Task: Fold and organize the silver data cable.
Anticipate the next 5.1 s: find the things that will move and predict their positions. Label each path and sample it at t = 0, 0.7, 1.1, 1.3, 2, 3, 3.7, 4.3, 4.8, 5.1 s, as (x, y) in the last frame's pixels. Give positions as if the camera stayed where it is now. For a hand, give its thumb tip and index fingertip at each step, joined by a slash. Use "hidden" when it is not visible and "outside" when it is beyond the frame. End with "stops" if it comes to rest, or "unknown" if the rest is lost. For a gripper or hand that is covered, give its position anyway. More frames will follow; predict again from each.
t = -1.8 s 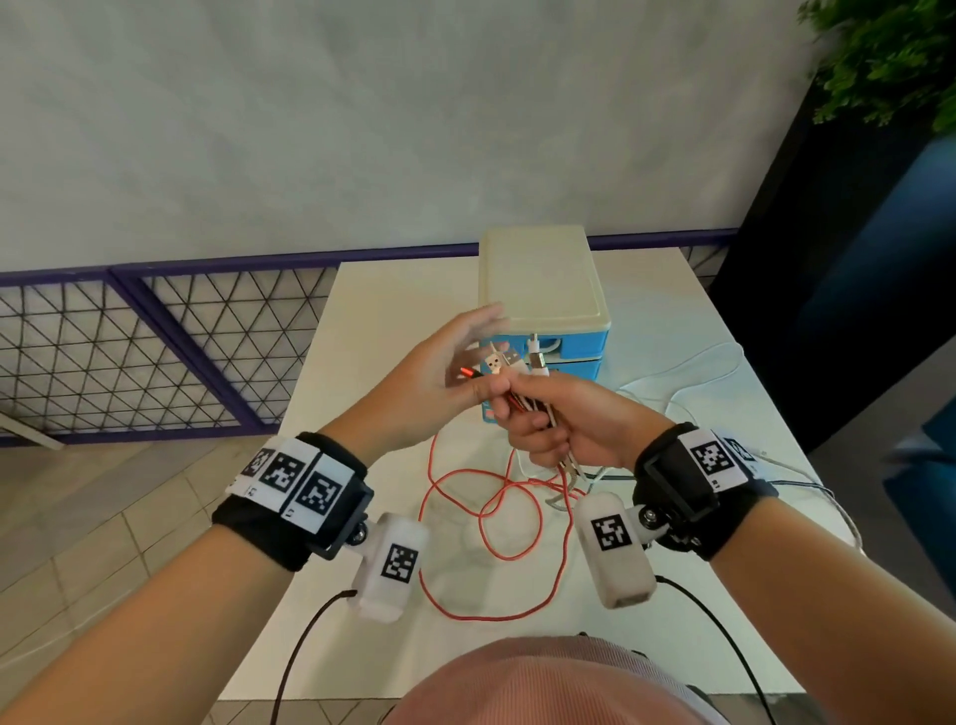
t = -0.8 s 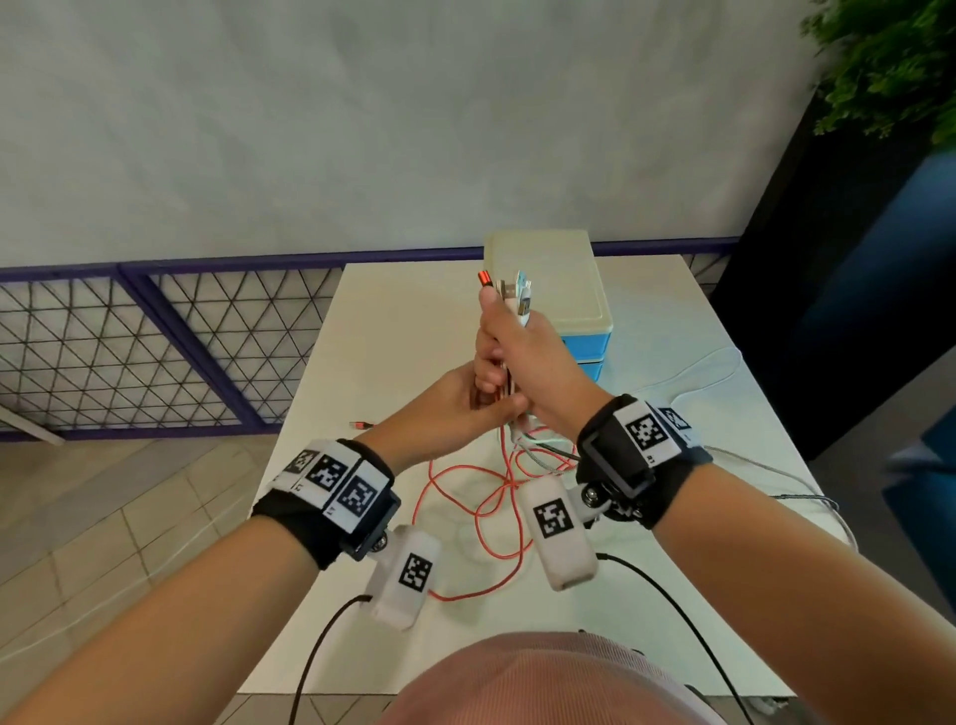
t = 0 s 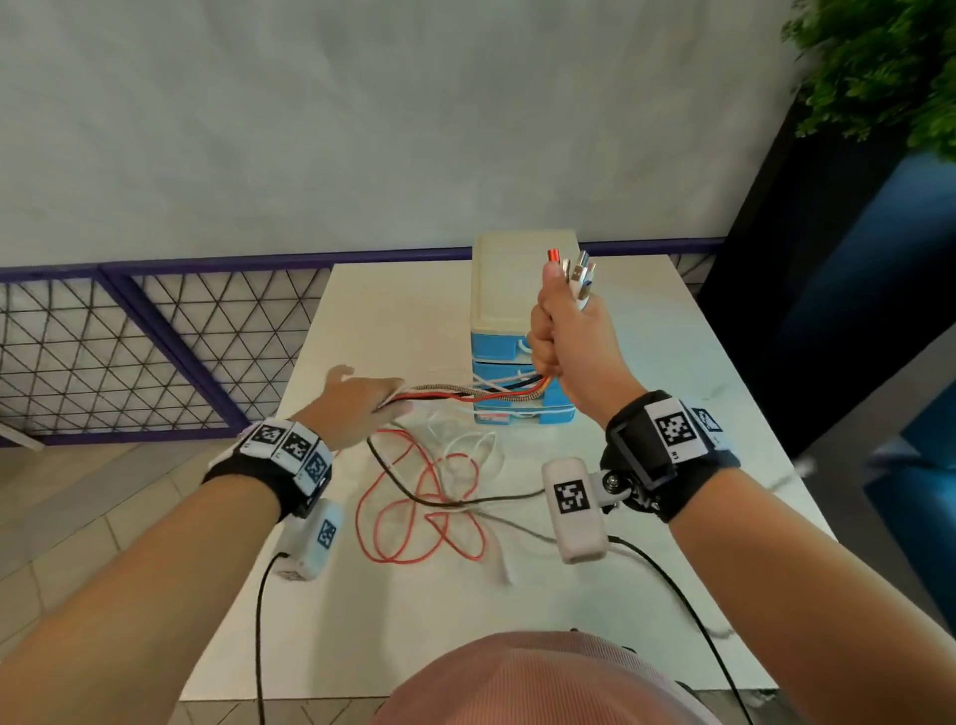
bundle of red, white, silver and black data cables: (485, 393) (523, 418) (531, 393) (539, 383) (534, 420) (511, 437) (508, 448) (507, 416) (517, 410) (519, 418)
left hand: (410, 400)/(394, 413) (488, 460)/(482, 351) (551, 404)/(535, 427) (542, 392)/(531, 427) (490, 426)/(462, 454) (462, 390)/(445, 415) (471, 395)/(463, 415) (464, 405)/(447, 435) (471, 400)/(477, 385) (480, 394)/(504, 370)
right hand: (551, 263)/(565, 314) (536, 287)/(557, 333) (571, 265)/(580, 315) (564, 273)/(564, 318) (560, 289)/(565, 322) (488, 369)/(459, 364) (477, 438)/(461, 437) (486, 405)/(479, 410) (516, 401)/(499, 403) (498, 422)/(475, 428)

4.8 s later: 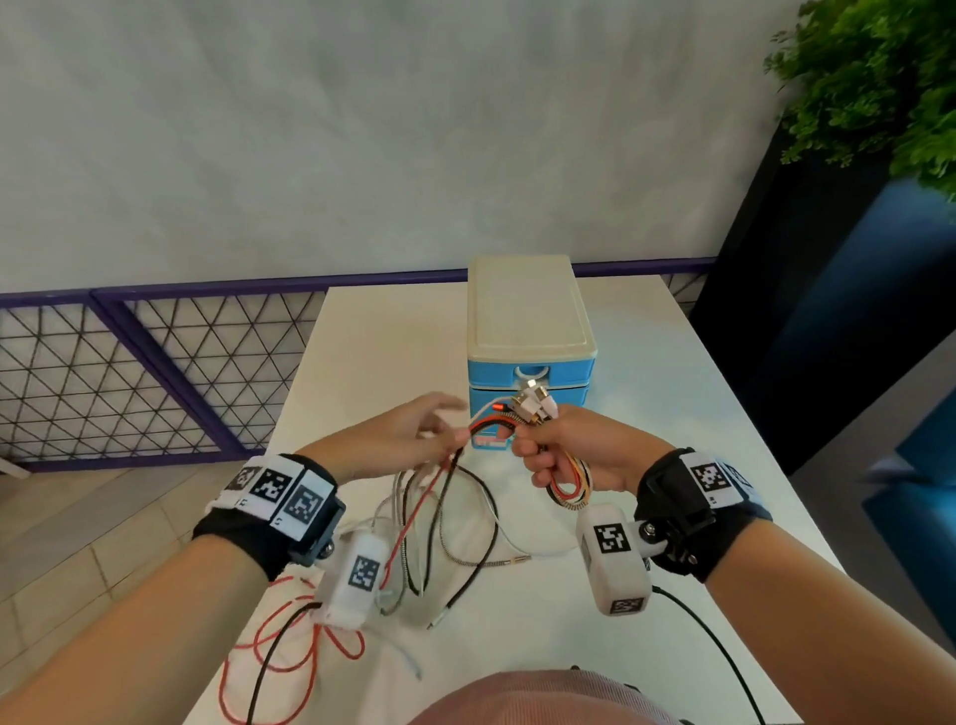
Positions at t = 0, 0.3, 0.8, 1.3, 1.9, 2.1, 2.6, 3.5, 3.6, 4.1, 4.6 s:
bundle of red, white, silver and black data cables: (515, 441) (517, 450) (513, 444) (532, 457) (515, 454) (496, 447) (489, 438) (502, 440) (503, 429) (511, 434) (503, 436)
left hand: (468, 433)/(475, 415) (478, 425)/(502, 400) (478, 413)/(474, 433) (494, 429)/(491, 419) (484, 418)/(462, 459) (445, 409)/(448, 471) (445, 440)/(469, 478) (478, 465)/(487, 418) (486, 464)/(485, 436) (517, 460)/(488, 473) (516, 490)/(490, 523)
right hand: (514, 432)/(497, 434) (496, 454)/(473, 461) (497, 429)/(490, 439) (496, 421)/(490, 437) (485, 425)/(484, 453) (484, 417)/(476, 441) (496, 413)/(490, 432) (473, 377)/(462, 418) (449, 407)/(461, 416) (495, 393)/(489, 412) (514, 365)/(502, 390)

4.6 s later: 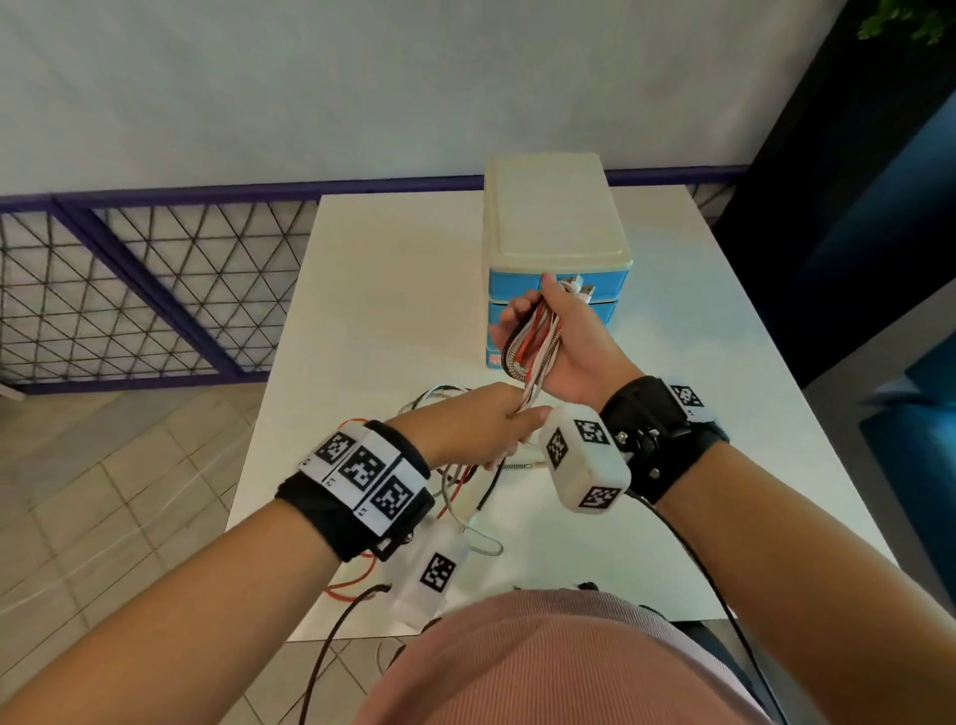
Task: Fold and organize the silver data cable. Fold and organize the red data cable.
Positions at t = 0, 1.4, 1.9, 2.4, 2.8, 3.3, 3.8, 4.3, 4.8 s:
bundle of red, white, silver and black data cables: (535, 351) (540, 399) (543, 392) (542, 359) (552, 363) (543, 368) (558, 343) (551, 356) (574, 361)
left hand: (548, 406)/(520, 439) (514, 389)/(498, 350) (502, 386)/(483, 352) (469, 340)/(447, 395) (489, 343)/(475, 380) (535, 382)/(524, 378) (569, 381)/(540, 424) (556, 412)/(525, 451) (509, 402)/(491, 442)
right hand: (546, 274)/(535, 300) (501, 357)/(472, 382) (497, 394)/(473, 393) (520, 355)/(517, 360) (527, 316)/(517, 345) (513, 310)/(500, 346) (532, 292)/(535, 311) (550, 261)/(554, 294) (569, 272)/(579, 294)

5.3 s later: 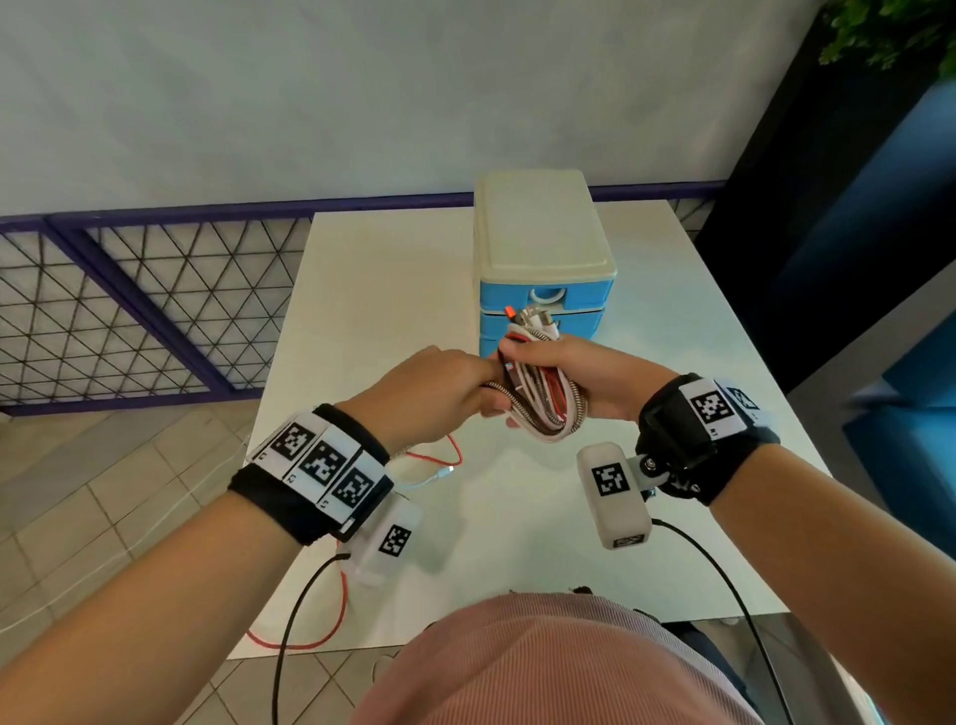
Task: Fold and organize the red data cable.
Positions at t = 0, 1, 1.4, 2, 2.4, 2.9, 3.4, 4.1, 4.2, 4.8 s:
bundle of red, white, silver and black data cables: (542, 386) (542, 393) (553, 381) (539, 389) (537, 391) (540, 390) (542, 377) (525, 377) (525, 379) (552, 351)
left hand: (506, 392)/(496, 396) (471, 334)/(486, 361) (492, 370)/(493, 355) (482, 336)/(482, 402) (475, 369)/(471, 400) (473, 367)/(474, 424) (473, 360)/(469, 394) (510, 378)/(508, 358) (502, 388)/(506, 375) (549, 411)/(528, 450)
right hand: (496, 351)/(485, 375) (508, 402)/(514, 400) (522, 379)/(528, 384) (499, 393)/(506, 399) (497, 401)/(497, 399) (510, 402)/(513, 409) (494, 349)/(505, 369) (472, 328)/(479, 363) (474, 338)/(478, 359) (535, 300)/(537, 315)

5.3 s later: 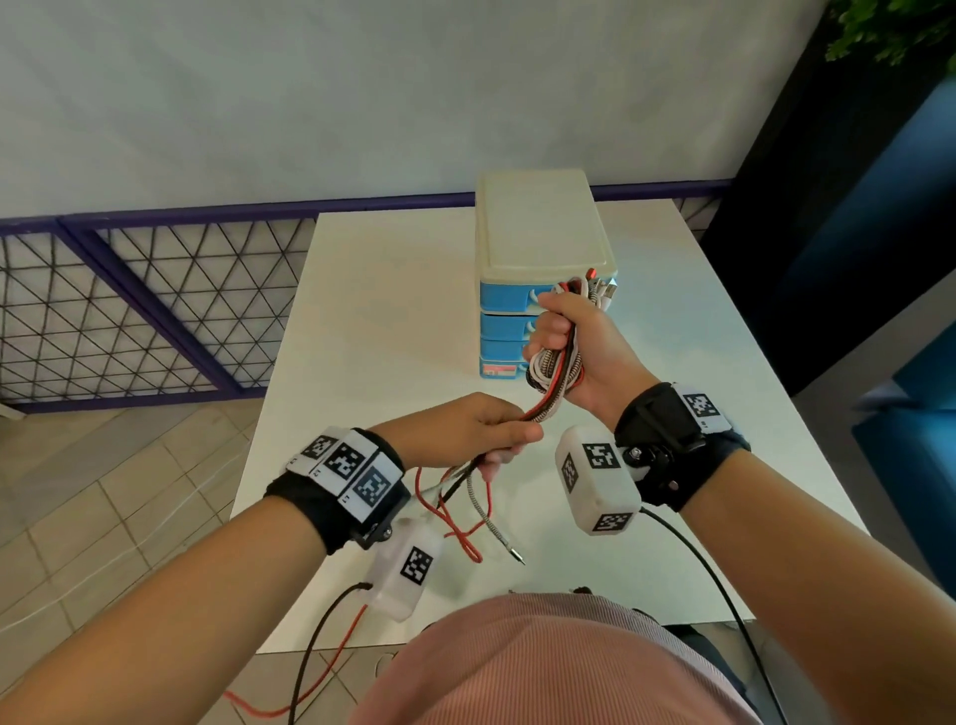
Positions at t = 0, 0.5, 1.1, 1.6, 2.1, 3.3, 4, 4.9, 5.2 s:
bundle of red, white, silver and black data cables: (557, 359) (567, 361) (537, 373) (537, 396) (560, 386) (601, 357) (570, 368) (515, 347) (521, 351)
left hand: (543, 428)/(514, 449) (496, 388)/(479, 444) (492, 361)/(489, 377) (504, 385)/(500, 393) (461, 356)/(449, 373) (350, 364)/(385, 356) (492, 350)/(486, 365) (486, 304)/(498, 320) (525, 344)/(548, 321)
right hand: (537, 299)/(565, 312) (554, 299)/(576, 307) (499, 347)/(502, 350) (485, 369)/(465, 376) (516, 383)/(510, 375) (566, 327)/(571, 332) (527, 342)/(530, 351) (479, 290)/(497, 296) (478, 299)/(492, 307)

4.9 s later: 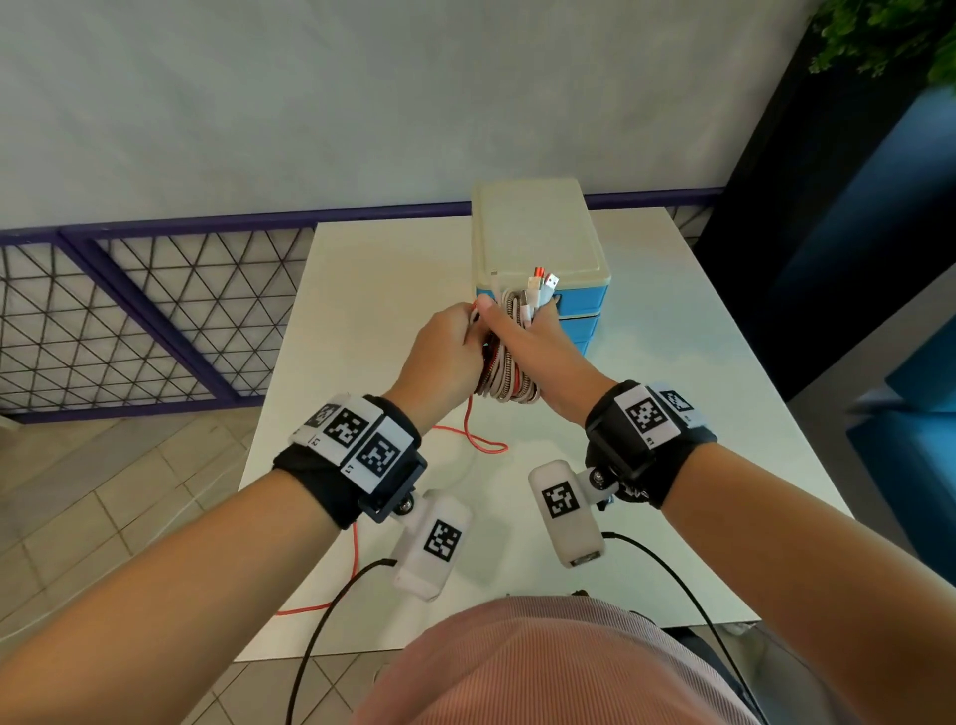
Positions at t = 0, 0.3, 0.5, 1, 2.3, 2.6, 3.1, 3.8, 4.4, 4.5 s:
bundle of red, white, silver and black data cables: (511, 351) (516, 355) (520, 353) (533, 318) (541, 362) (557, 350) (543, 354) (597, 304) (536, 365) (536, 367)
left hand: (482, 309)/(494, 325) (520, 347)/(543, 325) (530, 365)/(525, 312) (459, 318)/(484, 356) (488, 325)/(473, 350) (463, 323)/(477, 336) (532, 334)/(530, 357) (496, 379)/(479, 410) (493, 336)/(483, 353) (495, 334)/(483, 350)
right hand: (475, 295)/(493, 301) (474, 304)/(488, 312) (480, 309)/(476, 317) (508, 305)/(512, 295) (505, 355)/(505, 355) (526, 338)/(529, 329) (520, 297)/(497, 325) (572, 282)/(580, 281) (499, 353)/(487, 344) (499, 358)/(488, 349)

